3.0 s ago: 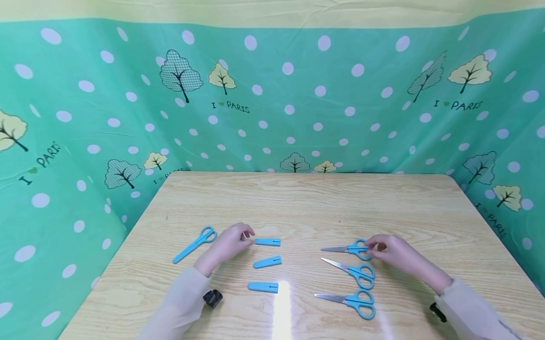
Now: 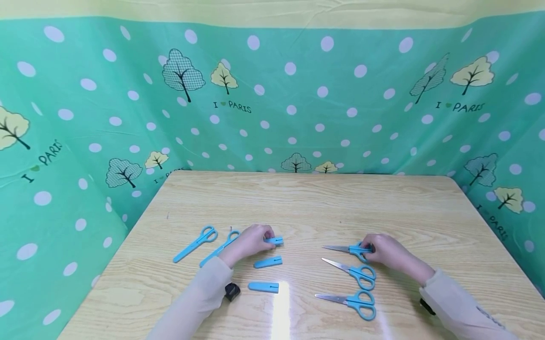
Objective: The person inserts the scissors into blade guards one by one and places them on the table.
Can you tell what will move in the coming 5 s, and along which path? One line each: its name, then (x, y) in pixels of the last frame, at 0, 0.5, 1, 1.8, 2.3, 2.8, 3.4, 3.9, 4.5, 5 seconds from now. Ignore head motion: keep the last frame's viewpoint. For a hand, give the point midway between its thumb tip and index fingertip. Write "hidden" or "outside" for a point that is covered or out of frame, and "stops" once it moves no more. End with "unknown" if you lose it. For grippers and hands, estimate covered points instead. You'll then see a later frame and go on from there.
blue-handled scissors: (351, 249) (351, 245) (347, 243) (338, 247) (336, 247) (335, 248) (335, 248) (335, 249) (332, 250) (328, 251)
blue blade guard: (271, 241) (274, 240) (277, 243) (282, 245) (285, 247) (285, 248) (286, 248) (286, 248) (292, 249) (296, 251)
left hand: (272, 245) (274, 243) (277, 245) (283, 249) (286, 252) (286, 252) (287, 253) (288, 253) (294, 255) (298, 256)
right hand: (361, 256) (361, 249) (357, 250) (348, 253) (347, 254) (347, 254) (348, 254) (348, 255) (343, 255) (337, 256)

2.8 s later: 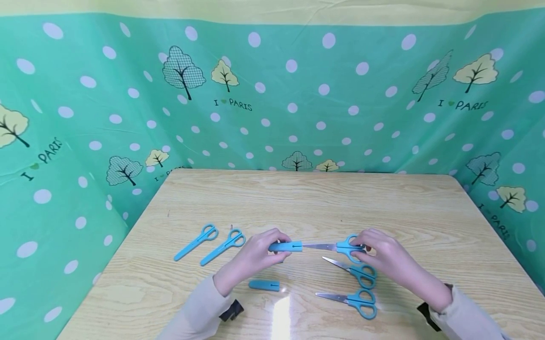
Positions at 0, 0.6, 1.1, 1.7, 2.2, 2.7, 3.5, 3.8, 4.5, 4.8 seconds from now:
blue-handled scissors: (336, 247) (336, 247) (336, 248) (333, 249) (329, 250) (326, 249) stops
blue blade guard: (286, 246) (287, 247) (287, 247) (293, 248) (297, 250) (299, 249) (300, 250) stops
left hand: (287, 250) (288, 252) (288, 252) (295, 253) (298, 254) (301, 254) (303, 255) (303, 255) (308, 256) (308, 256)
right hand: (348, 253) (349, 254) (349, 254) (344, 254) (338, 255) (336, 255) (336, 254) (337, 253) (332, 256) (331, 255)

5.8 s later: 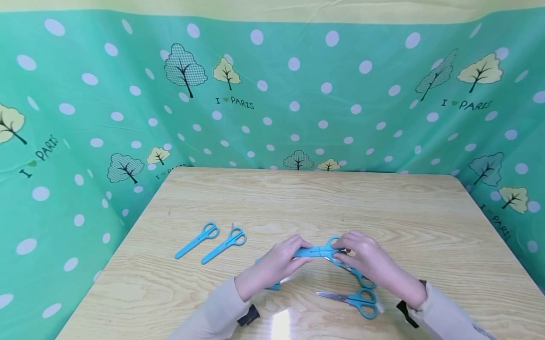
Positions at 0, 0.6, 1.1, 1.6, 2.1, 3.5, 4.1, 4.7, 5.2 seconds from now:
blue-handled scissors: (322, 251) (316, 251) (302, 239) (285, 228) (271, 217) (253, 205) (253, 208) stops
blue blade guard: (305, 252) (300, 252) (288, 239) (270, 228) (259, 218) (242, 207) (242, 209) (243, 213) (243, 214)
left hand: (310, 257) (305, 255) (292, 242) (273, 230) (261, 219) (245, 208) (244, 210) (244, 213) (244, 215)
right hand: (331, 257) (327, 256) (332, 252) (342, 258) (354, 262) (374, 266) stops

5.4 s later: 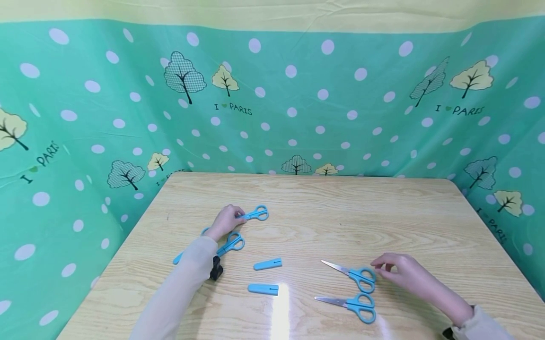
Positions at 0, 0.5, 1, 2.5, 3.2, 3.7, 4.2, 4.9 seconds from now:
blue-handled scissors: (350, 273) (350, 273) (350, 273) (350, 273) (351, 272) (351, 271) (350, 262) (346, 261)
left hand: (242, 219) (241, 219) (245, 228) (267, 267) (269, 267) (269, 269) (271, 267) (277, 265)
right hand: (374, 271) (372, 271) (370, 274) (361, 284) (362, 286) (363, 284) (361, 272) (356, 271)

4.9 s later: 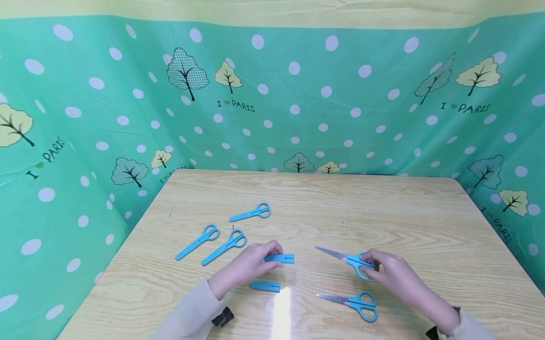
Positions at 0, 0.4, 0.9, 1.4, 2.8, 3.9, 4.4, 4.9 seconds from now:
blue-handled scissors: (348, 260) (342, 265) (338, 267) (337, 268) (333, 269) (328, 267) stops
blue blade guard: (279, 258) (283, 258) (285, 258) (286, 259) (294, 261) (301, 262) (302, 264) (305, 266)
left hand: (279, 263) (283, 263) (285, 264) (286, 265) (293, 267) (302, 267) (305, 269) (308, 270)
right hand: (358, 269) (356, 276) (351, 278) (349, 279) (343, 278) (338, 276) stops

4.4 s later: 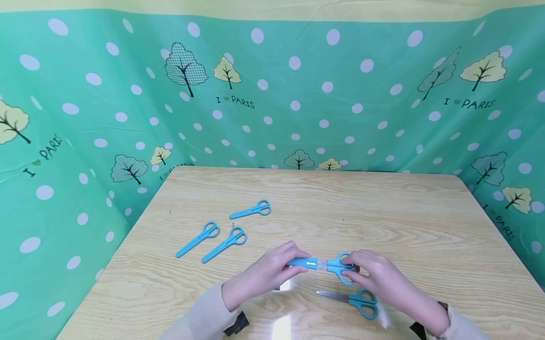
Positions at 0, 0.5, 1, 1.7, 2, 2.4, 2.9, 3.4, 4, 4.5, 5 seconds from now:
blue-handled scissors: (328, 265) (325, 267) (323, 262) (322, 263) (321, 263) (316, 261) (299, 250) (283, 241) (273, 233) (271, 229) (273, 228)
blue blade guard: (302, 263) (305, 265) (306, 262) (305, 262) (304, 262) (300, 259) (284, 250) (270, 242) (260, 235) (259, 231) (261, 230)
left hand: (305, 268) (309, 268) (311, 266) (310, 267) (309, 267) (305, 263) (288, 254) (272, 245) (262, 238) (261, 234) (264, 232)
right hand: (338, 275) (335, 274) (332, 270) (330, 269) (329, 270) (330, 267) (342, 268) (354, 272) (365, 277) (372, 279) (374, 282)

